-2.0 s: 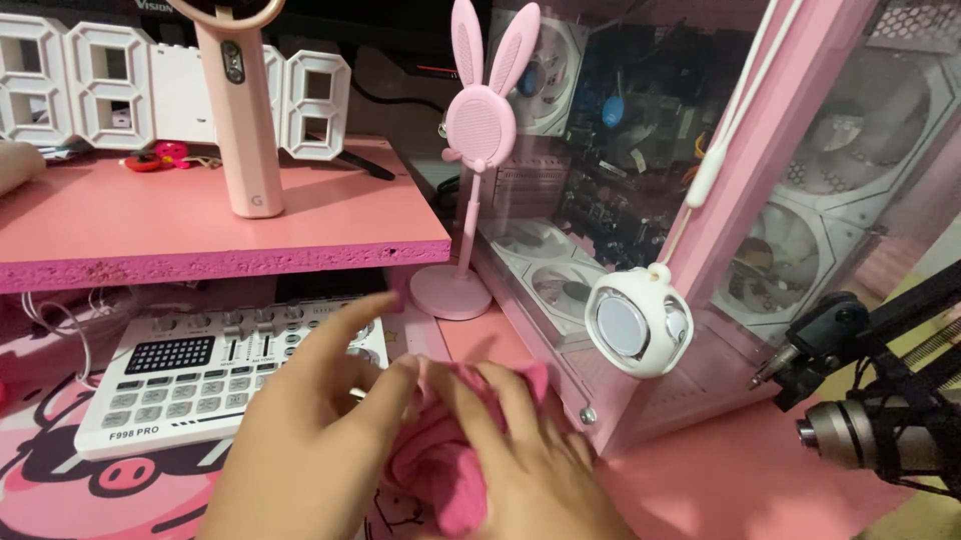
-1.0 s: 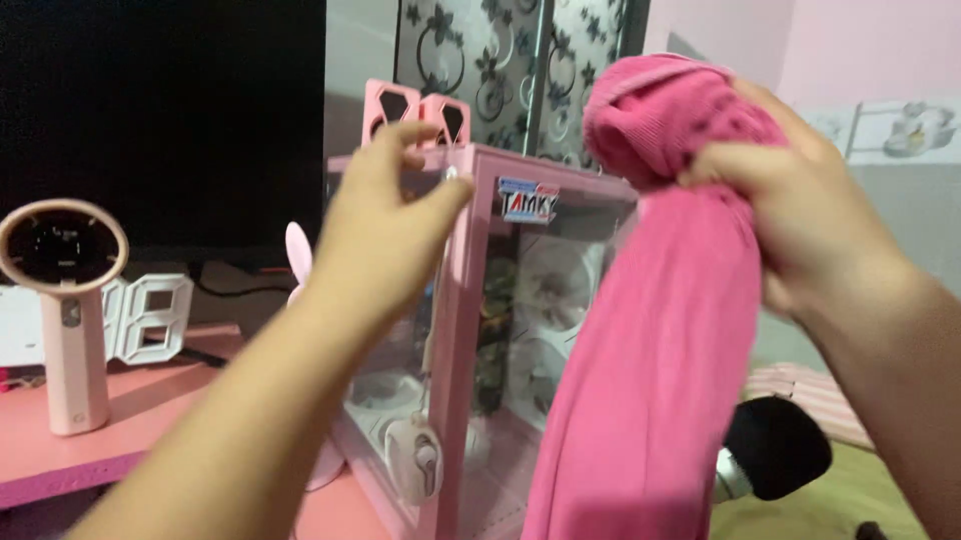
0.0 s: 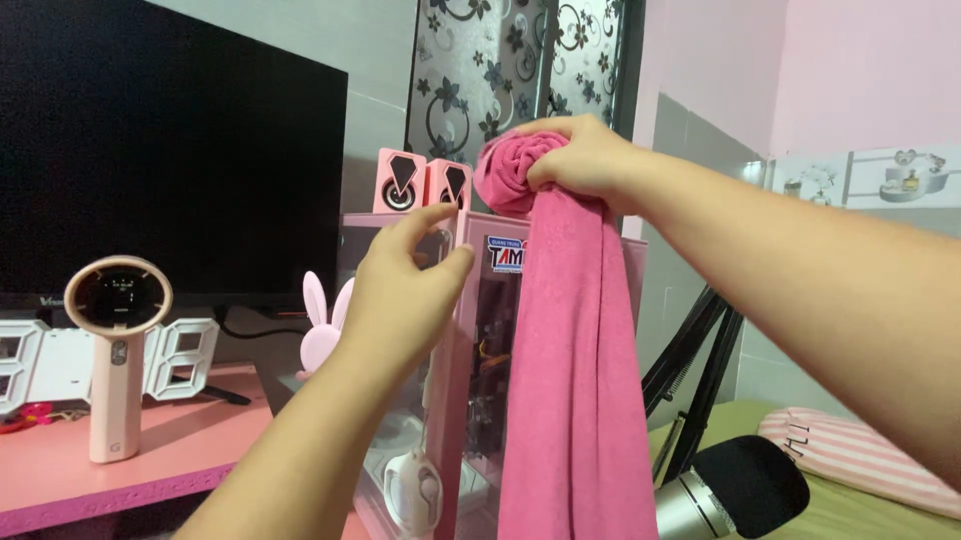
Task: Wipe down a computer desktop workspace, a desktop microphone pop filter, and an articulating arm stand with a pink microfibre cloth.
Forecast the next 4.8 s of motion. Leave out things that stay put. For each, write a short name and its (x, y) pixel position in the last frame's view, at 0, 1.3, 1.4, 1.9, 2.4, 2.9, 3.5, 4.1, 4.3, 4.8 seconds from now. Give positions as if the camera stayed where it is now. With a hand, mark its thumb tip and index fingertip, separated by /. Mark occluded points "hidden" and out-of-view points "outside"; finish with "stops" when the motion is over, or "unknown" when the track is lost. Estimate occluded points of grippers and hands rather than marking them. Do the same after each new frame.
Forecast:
pink microfibre cloth: (568, 307) (533, 314) (534, 313) (537, 320) (485, 509) (512, 462) outside outside outside outside
left hand: (466, 252)/(450, 208) (477, 245)/(450, 206) (484, 250)/(455, 204) (478, 278)/(451, 205) (461, 400)/(410, 296) (469, 442)/(429, 350) (448, 513)/(414, 441) outside/(371, 509) outside/(381, 517) outside
right hand: (538, 182)/(512, 146) (472, 204)/(463, 175) (474, 207)/(470, 172) (496, 197)/(495, 150) (477, 435)/(502, 387) (510, 360)/(541, 315) outside/(500, 500) outside outside outside

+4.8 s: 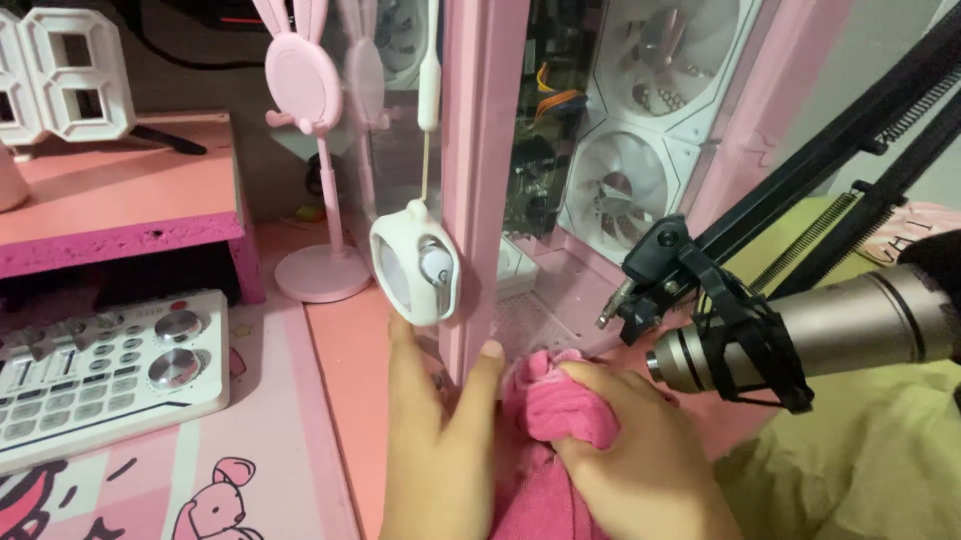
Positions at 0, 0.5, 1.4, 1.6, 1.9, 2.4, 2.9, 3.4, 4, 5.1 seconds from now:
pink microfibre cloth: (548, 435) (625, 490) (624, 468) (615, 487) (622, 498) (748, 517) outside outside outside outside
left hand: (490, 360)/(398, 293) (426, 346)/(412, 313) (505, 377)/(406, 295) (537, 408)/(422, 326) (569, 425)/(448, 328) (592, 423)/(581, 376) outside outside/(886, 59) outside/(879, 31) outside/(896, 23)
right hand: (554, 431)/(567, 353) (620, 499)/(604, 403) (625, 489)/(632, 412) (602, 528)/(616, 441) outside/(621, 447) outside/(738, 477) outside outside outside outside

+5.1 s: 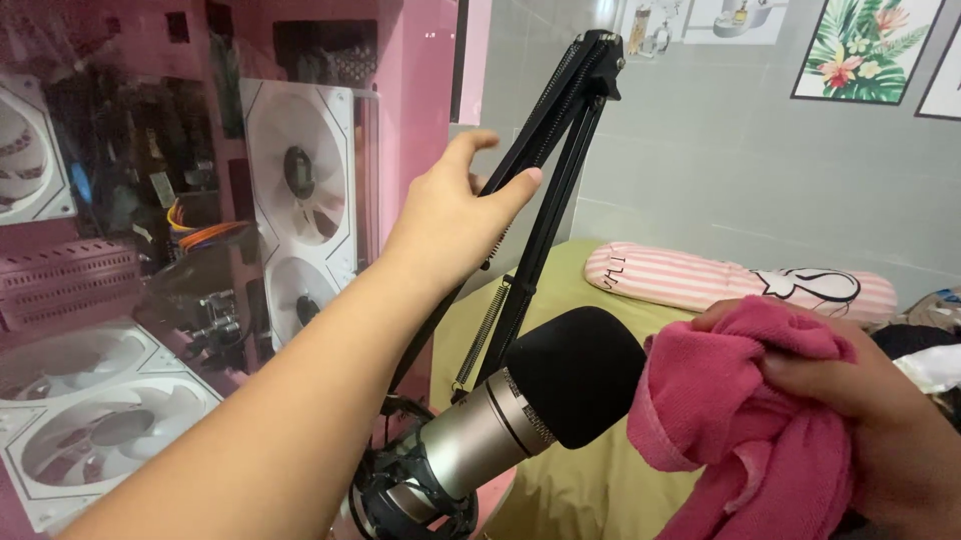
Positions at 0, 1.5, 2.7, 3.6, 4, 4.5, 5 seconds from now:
pink microfibre cloth: (739, 413) (730, 422) (548, 274) (630, 247) (649, 256) (641, 247) (641, 247)
left hand: (533, 180)/(492, 150) (528, 178)/(474, 128) (522, 178)/(485, 143) (529, 188)/(474, 115) (527, 191)/(489, 167) (525, 192)/(484, 185) (530, 185)/(479, 124)
right hand: (768, 364)/(713, 324) (753, 386)/(709, 354) (556, 258)/(545, 213) (596, 145)/(573, 85) (590, 161)/(546, 79) stops

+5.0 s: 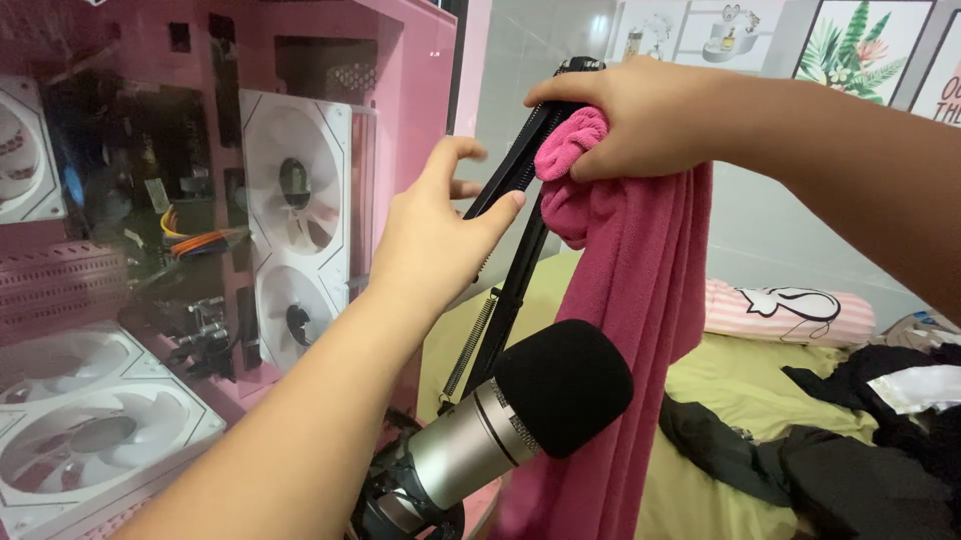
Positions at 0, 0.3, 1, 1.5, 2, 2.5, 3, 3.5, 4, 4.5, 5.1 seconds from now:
pink microfibre cloth: (626, 262) (625, 264) (633, 300) (617, 298) (610, 294) (588, 291) (560, 267) (544, 273) (544, 280) stops
left hand: (520, 200)/(473, 140) (515, 203)/(466, 139) (511, 196)/(471, 124) (517, 203)/(477, 176) (516, 203)/(479, 133) (516, 204)/(484, 154) (514, 213)/(473, 125) (512, 204)/(481, 176) (512, 207)/(480, 157) (525, 210)/(475, 118) (518, 204)/(500, 192)
right hand: (577, 177)/(540, 96) (577, 177)/(536, 89) (619, 233)/(643, 119) (594, 236)/(609, 121) (604, 242)/(614, 134) (568, 239)/(563, 222) (560, 155)/(580, 154) (540, 205)/(533, 207) (538, 222)/(534, 227) stops

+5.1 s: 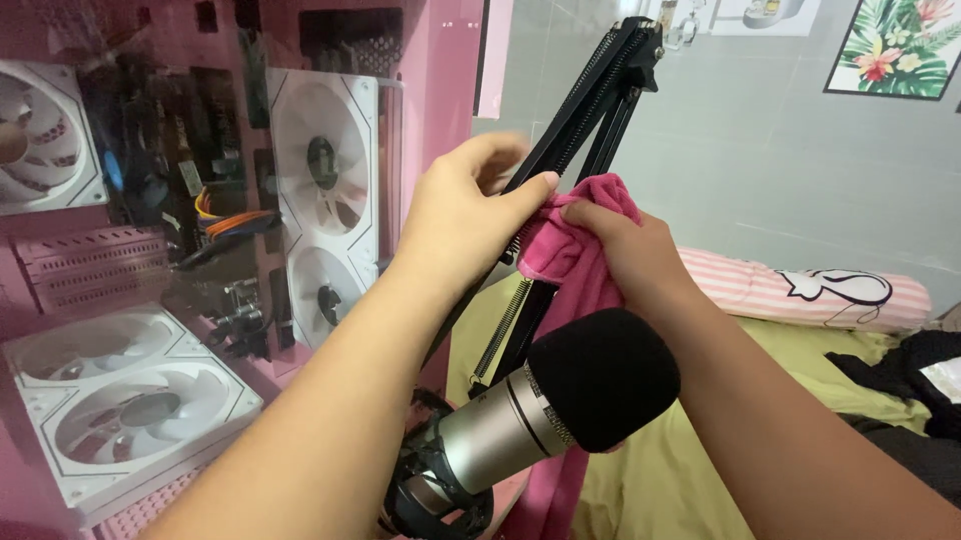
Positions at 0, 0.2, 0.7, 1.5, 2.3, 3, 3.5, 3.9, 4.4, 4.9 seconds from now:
pink microfibre cloth: (575, 267) (576, 268) (577, 266) (577, 268) (577, 270) (575, 269) (574, 270) (577, 270) (594, 254) (568, 283)
left hand: (550, 185)/(529, 173) (554, 187)/(489, 91) (552, 187)/(512, 146) (552, 190)/(502, 100) (558, 184)/(526, 163) (558, 183)/(530, 162) (555, 185)/(531, 161) (555, 185)/(527, 144) stops
right hand: (572, 207)/(569, 215) (571, 208)/(567, 217) (572, 208)/(570, 222) (572, 212)/(570, 222) (574, 213)/(571, 222) (572, 211)/(568, 221) (573, 212)/(569, 222) (573, 216)/(569, 224) (591, 173)/(576, 180) (571, 245)/(554, 256)

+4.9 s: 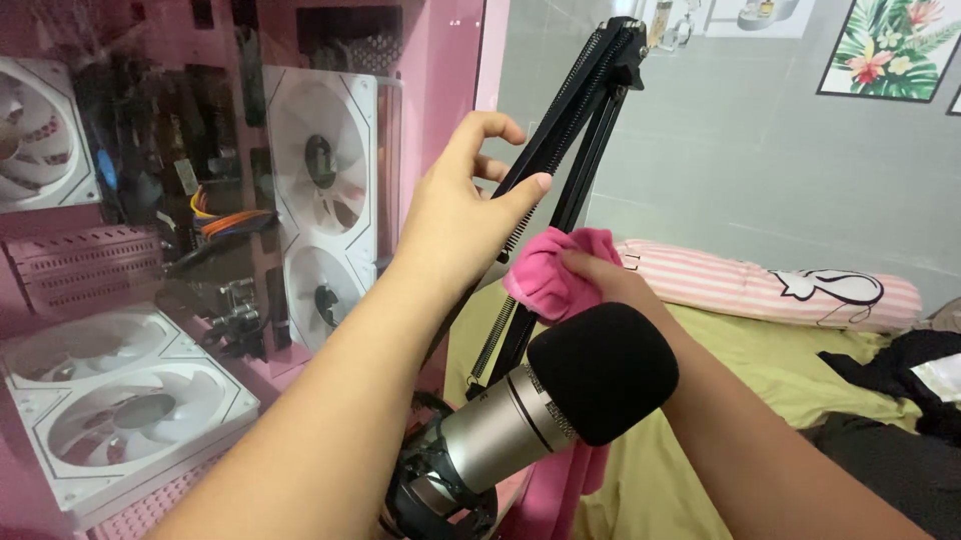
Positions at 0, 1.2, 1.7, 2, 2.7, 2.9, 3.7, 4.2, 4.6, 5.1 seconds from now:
pink microfibre cloth: (562, 285) outside outside (565, 521) outside outside outside outside outside outside
left hand: (545, 187)/(519, 147) (338, 536)/(315, 411) outside/(290, 501) outside/(285, 515) outside/(291, 534) outside outside outside outside outside
right hand: (564, 248)/(547, 258) outside/(507, 507) (578, 494)/(578, 438) (559, 389)/(562, 330) outside outside (477, 529)/(487, 509) outside (514, 507)/(515, 481) (519, 525)/(506, 493)

